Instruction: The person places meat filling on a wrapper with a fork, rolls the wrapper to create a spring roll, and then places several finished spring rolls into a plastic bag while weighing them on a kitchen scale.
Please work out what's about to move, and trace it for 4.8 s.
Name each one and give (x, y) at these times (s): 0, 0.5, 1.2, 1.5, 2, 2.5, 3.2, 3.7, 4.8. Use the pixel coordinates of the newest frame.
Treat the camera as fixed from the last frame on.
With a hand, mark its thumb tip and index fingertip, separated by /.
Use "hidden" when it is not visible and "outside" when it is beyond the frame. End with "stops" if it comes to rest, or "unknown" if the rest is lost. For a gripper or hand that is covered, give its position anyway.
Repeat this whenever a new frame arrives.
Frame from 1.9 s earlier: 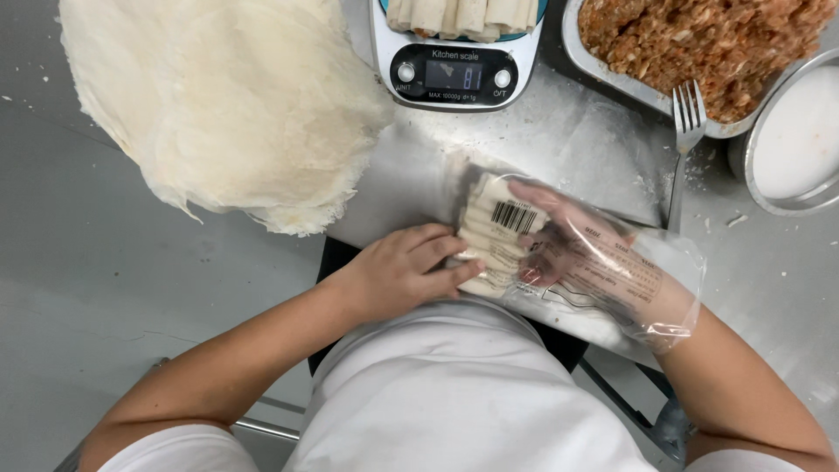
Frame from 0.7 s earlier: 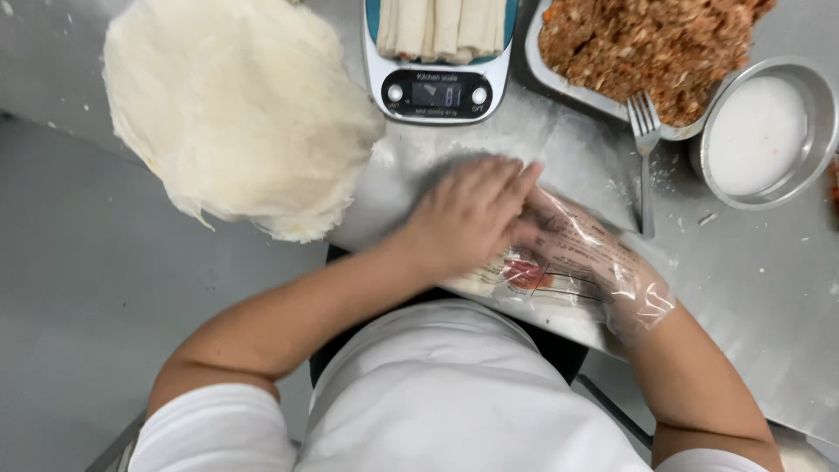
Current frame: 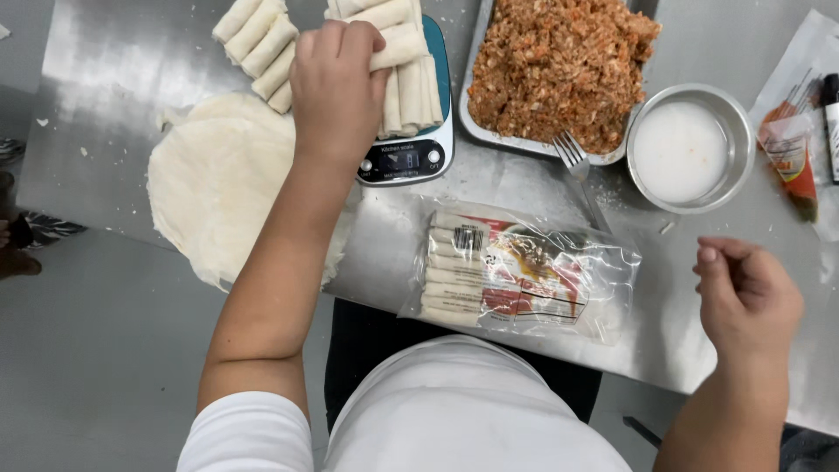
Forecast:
single spring roll: (393, 47) (586, 268) (544, 259) (517, 237) (513, 229) (514, 222) (469, 210) (470, 202) (467, 201)
left hand: (386, 73)/(380, 52) (564, 256)/(578, 237) (506, 212)/(496, 214) (461, 209)/(459, 207) (454, 210)/(454, 206) (542, 225)/(540, 226) (423, 199)/(422, 178) (417, 229)/(422, 186) (530, 331)/(537, 326)
right hand: (713, 249)/(708, 245) (604, 277)/(594, 229) (552, 282)/(563, 269) (525, 250)/(508, 238) (525, 241)/(509, 221) (552, 262)/(539, 242) (520, 259)/(511, 217) (516, 243)/(512, 213) (671, 260)/(664, 242)

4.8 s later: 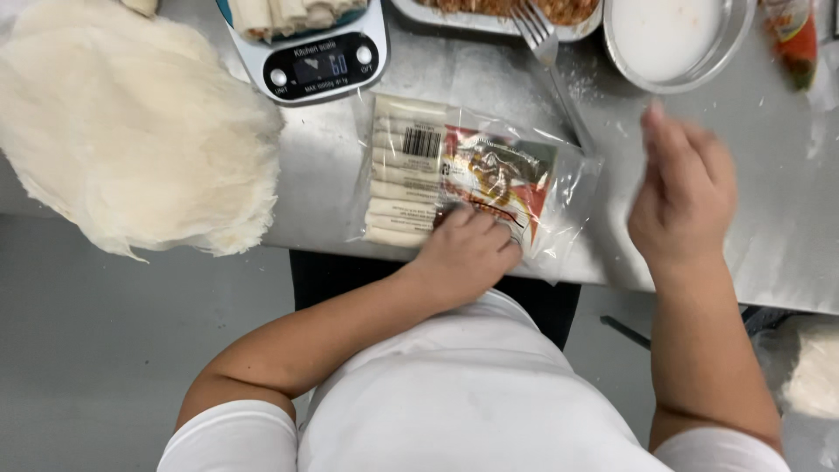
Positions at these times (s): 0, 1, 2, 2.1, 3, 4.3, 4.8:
clear printed plastic bag: (475, 181) (419, 192) stops
bunch of four spring rolls: hidden outside outside (329, 11) (403, 115) (312, 178) (389, 175)
left hand: (499, 253)/(507, 247) (258, 38)/(268, 28) outside (273, 44)/(279, 33) (398, 131)/(378, 69) (336, 175)/(309, 126) (403, 191)/(388, 161)
right hand: (653, 150)/(645, 128) outside (318, 1)/outside (334, 63)/(343, 11) (459, 112)/(450, 67) (393, 89)/(379, 44) (427, 200)/(429, 157)

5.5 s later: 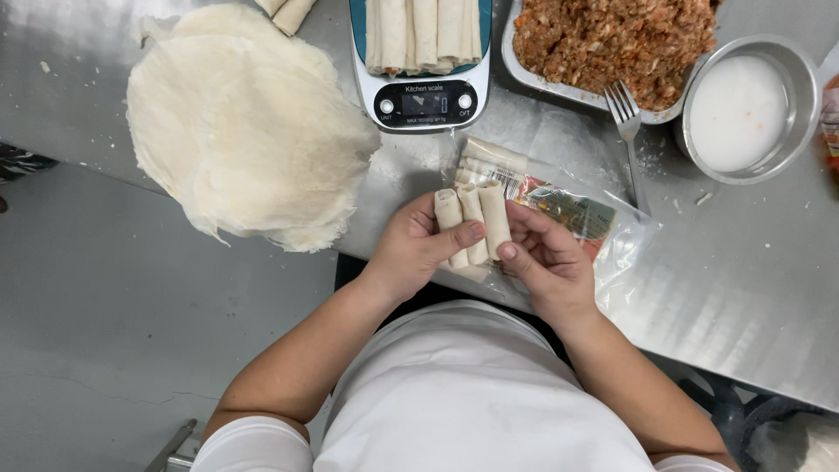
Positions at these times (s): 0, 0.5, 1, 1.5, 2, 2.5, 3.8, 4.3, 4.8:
clear printed plastic bag: (544, 216) (544, 216) (544, 216) (544, 216) (530, 220) (525, 225) (509, 262) (528, 246) (517, 242)
single spring roll: (496, 153) (496, 153) (496, 153) (496, 153) (496, 153) (489, 154) (499, 190) (490, 175) (484, 171)
bunch of four spring rolls: (472, 224) (388, 186) (385, 127) (497, 201) (779, 243) (520, 241) (456, 254) hidden hidden
left hand: (479, 228)/(470, 204) (425, 194)/(412, 161) (419, 119)/(413, 95) (540, 204)/(525, 170) (597, 267)/(594, 268) (635, 304)/(627, 300) (441, 300)/(426, 207) (504, 315)/(499, 222) (533, 327)/(543, 268)
right hand: (496, 250)/(507, 205) (461, 151)/(446, 112) (473, 106)/(477, 41) (529, 226)/(549, 182) (751, 286)/(812, 244) (568, 284)/(553, 216) (502, 282)/(481, 235) (539, 287)/(532, 262) (470, 90)/(462, 31)

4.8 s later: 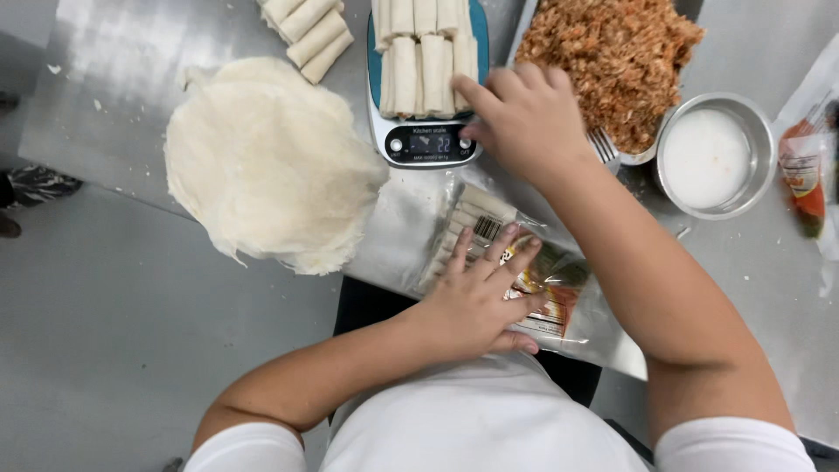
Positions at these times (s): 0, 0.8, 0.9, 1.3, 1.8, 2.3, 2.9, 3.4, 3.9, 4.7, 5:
clear printed plastic bag: (518, 269) (510, 272) (510, 272) (510, 272) (510, 272) (510, 272) (510, 272) (510, 272) (510, 272) (544, 277) (538, 277)
bunch of three spring rolls: (459, 72) (494, 55) (483, 116) (496, 208) (490, 236) (392, 193) (385, 160) (475, 218) (585, 227) (550, 281) (553, 249)
left hand: (534, 347)/(542, 292) (473, 145)/(466, 108) (475, 148)/(472, 112) (500, 226)/(491, 177) (498, 245)/(490, 205) (421, 201)/(412, 170) (407, 153)/(399, 125) (492, 223)/(482, 200) (596, 269)/(580, 245) (474, 287)/(455, 230) (494, 258)/(494, 227)
right hand: (475, 134)/(470, 86) (511, 90)/(508, 70) (504, 143)/(515, 118) (504, 239)/(529, 201) (507, 256)/(517, 224) (436, 110)/(440, 87) (449, 93)/(464, 70) (503, 238)/(518, 193) (584, 267)/(617, 222) (565, 297)/(553, 257) (580, 278)/(566, 233)

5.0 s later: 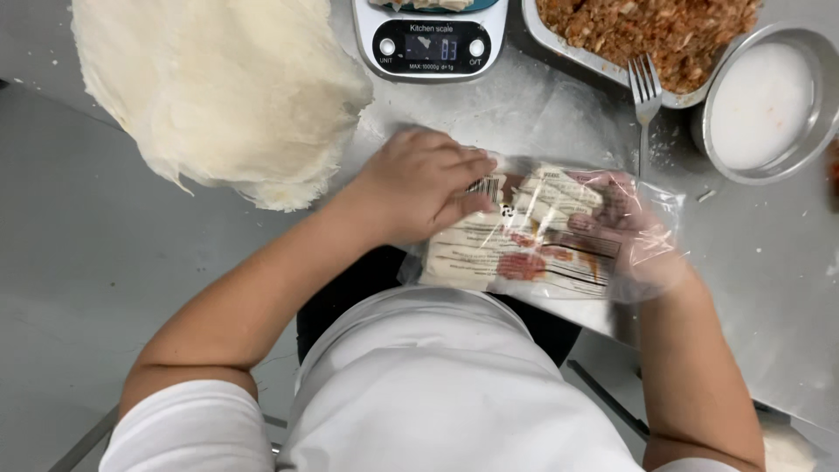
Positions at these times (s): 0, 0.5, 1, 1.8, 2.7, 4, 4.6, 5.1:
clear printed plastic bag: (537, 233) (536, 234) (539, 238) (537, 248) (531, 241) (531, 249) (541, 258) (655, 259)
bunch of three spring rolls: (557, 199) (540, 199) (521, 204) (499, 209) (488, 192) (490, 194) hidden hidden
left hand: (488, 207)/(491, 167) (561, 184)/(562, 176) (571, 187)/(574, 178) (570, 193)/(574, 188) (422, 207)/(447, 146) (427, 238)/(447, 153) (545, 210)/(536, 159) (614, 248)/(608, 219)
right hand: (582, 235)/(573, 181) (555, 200)/(565, 192) (542, 192)/(547, 180) (558, 222)/(558, 209) (533, 227)/(530, 211) (559, 239)/(538, 203) (561, 284)/(541, 253) (758, 351)/(749, 330)

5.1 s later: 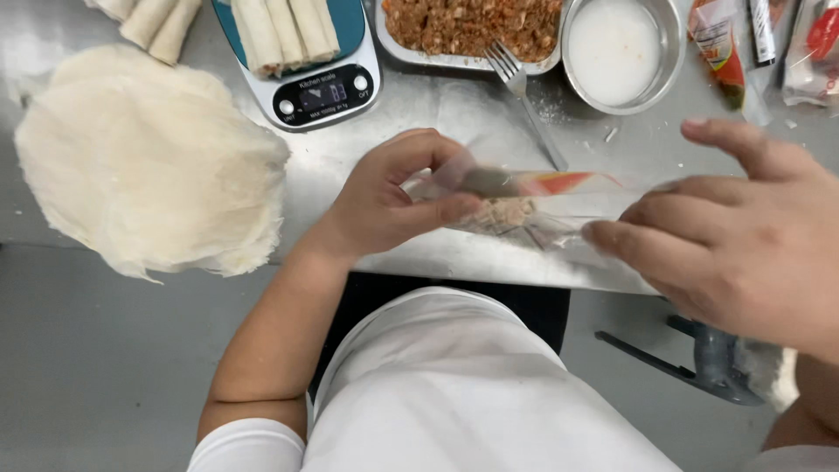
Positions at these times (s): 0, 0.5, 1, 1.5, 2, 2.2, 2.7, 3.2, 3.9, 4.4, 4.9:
clear printed plastic bag: (524, 203) (600, 206) (506, 129) (465, 195) (449, 191) (450, 189) (444, 192) (424, 197) (436, 193) stops
single spring roll: hidden hidden hidden hidden hidden hidden hidden (285, 9) (368, 141) (398, 174) (387, 179)
single spring roll: hidden hidden hidden hidden hidden hidden hidden (303, 6) (389, 143) (485, 151) (463, 167)
left hand: (473, 204)/(460, 184) (365, 181)/(372, 144) (394, 184)/(393, 165) (525, 265)/(527, 254) (382, 176)/(337, 150) (439, 260)/(429, 267) (472, 303)/(461, 309) (483, 303)/(489, 277) (381, 148)/(366, 112) (402, 168)/(402, 147) (410, 198)/(387, 158)
right hand: (617, 246)/(605, 232) (660, 236)/(645, 182) (561, 69)/(558, 52) (570, 269)/(563, 257) (426, 262)/(413, 217) (407, 239)/(405, 189) (425, 216)/(411, 182) (403, 108)/(362, 69) (403, 182)/(413, 156) (484, 181)/(479, 148) (459, 202)/(474, 147)

